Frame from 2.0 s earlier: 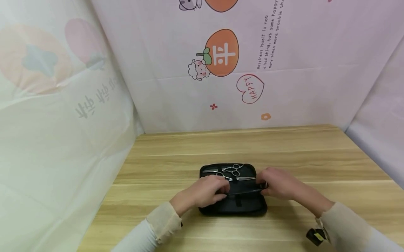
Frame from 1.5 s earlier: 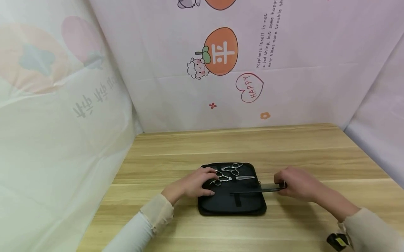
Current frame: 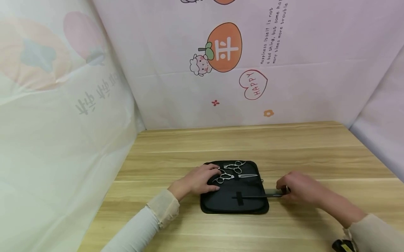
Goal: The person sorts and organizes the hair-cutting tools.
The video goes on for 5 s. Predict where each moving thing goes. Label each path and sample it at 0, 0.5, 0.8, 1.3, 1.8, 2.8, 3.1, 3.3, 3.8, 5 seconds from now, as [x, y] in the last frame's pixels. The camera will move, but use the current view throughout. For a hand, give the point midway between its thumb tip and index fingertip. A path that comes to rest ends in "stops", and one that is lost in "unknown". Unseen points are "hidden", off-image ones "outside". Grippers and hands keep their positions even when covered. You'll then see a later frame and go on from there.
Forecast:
black tail comb: [261, 196] [253, 198] [252, 197] [250, 198] [244, 199] [242, 199] [242, 199] [241, 199] [239, 199] [235, 200]
right hand: [285, 198] [274, 197] [273, 195] [271, 197] [265, 197] [273, 200] [273, 200] [272, 200] [270, 200] [260, 197]

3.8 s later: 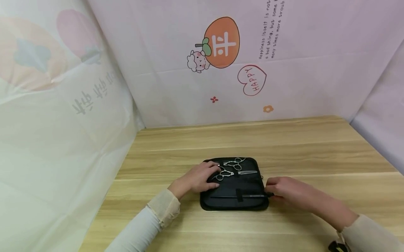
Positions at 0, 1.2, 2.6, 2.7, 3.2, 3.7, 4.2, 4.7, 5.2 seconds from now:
left hand: [224, 178] [223, 177] [223, 177] [223, 177] [222, 176] [221, 174] [221, 175] [219, 170] [210, 161]
right hand: [271, 197] [260, 194] [264, 194] [263, 194] [262, 187] [252, 159] [250, 158] [253, 156] [254, 156]

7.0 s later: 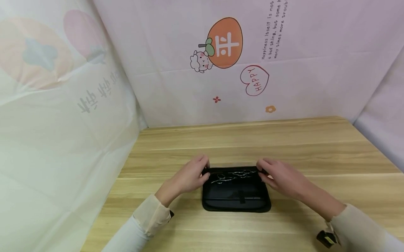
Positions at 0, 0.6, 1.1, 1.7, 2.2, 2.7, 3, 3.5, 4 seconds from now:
left hand: [213, 172] [214, 185] [215, 205] [215, 203] [224, 201] [242, 198] stops
right hand: [263, 174] [268, 191] [271, 206] [268, 204] [268, 179] [269, 180] [272, 184] [272, 185] [274, 186]

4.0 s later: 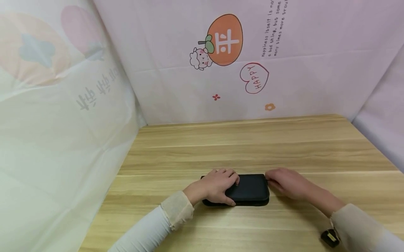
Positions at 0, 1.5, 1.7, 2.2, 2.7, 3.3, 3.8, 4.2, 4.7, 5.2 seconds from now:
left hand: [240, 195] [240, 194] [240, 194] [240, 194] [248, 205] [246, 211] [243, 204] [233, 205] [209, 203] [200, 184]
right hand: [273, 184] [256, 213] [250, 212] [248, 209] [249, 208] [248, 193] [244, 188] stops

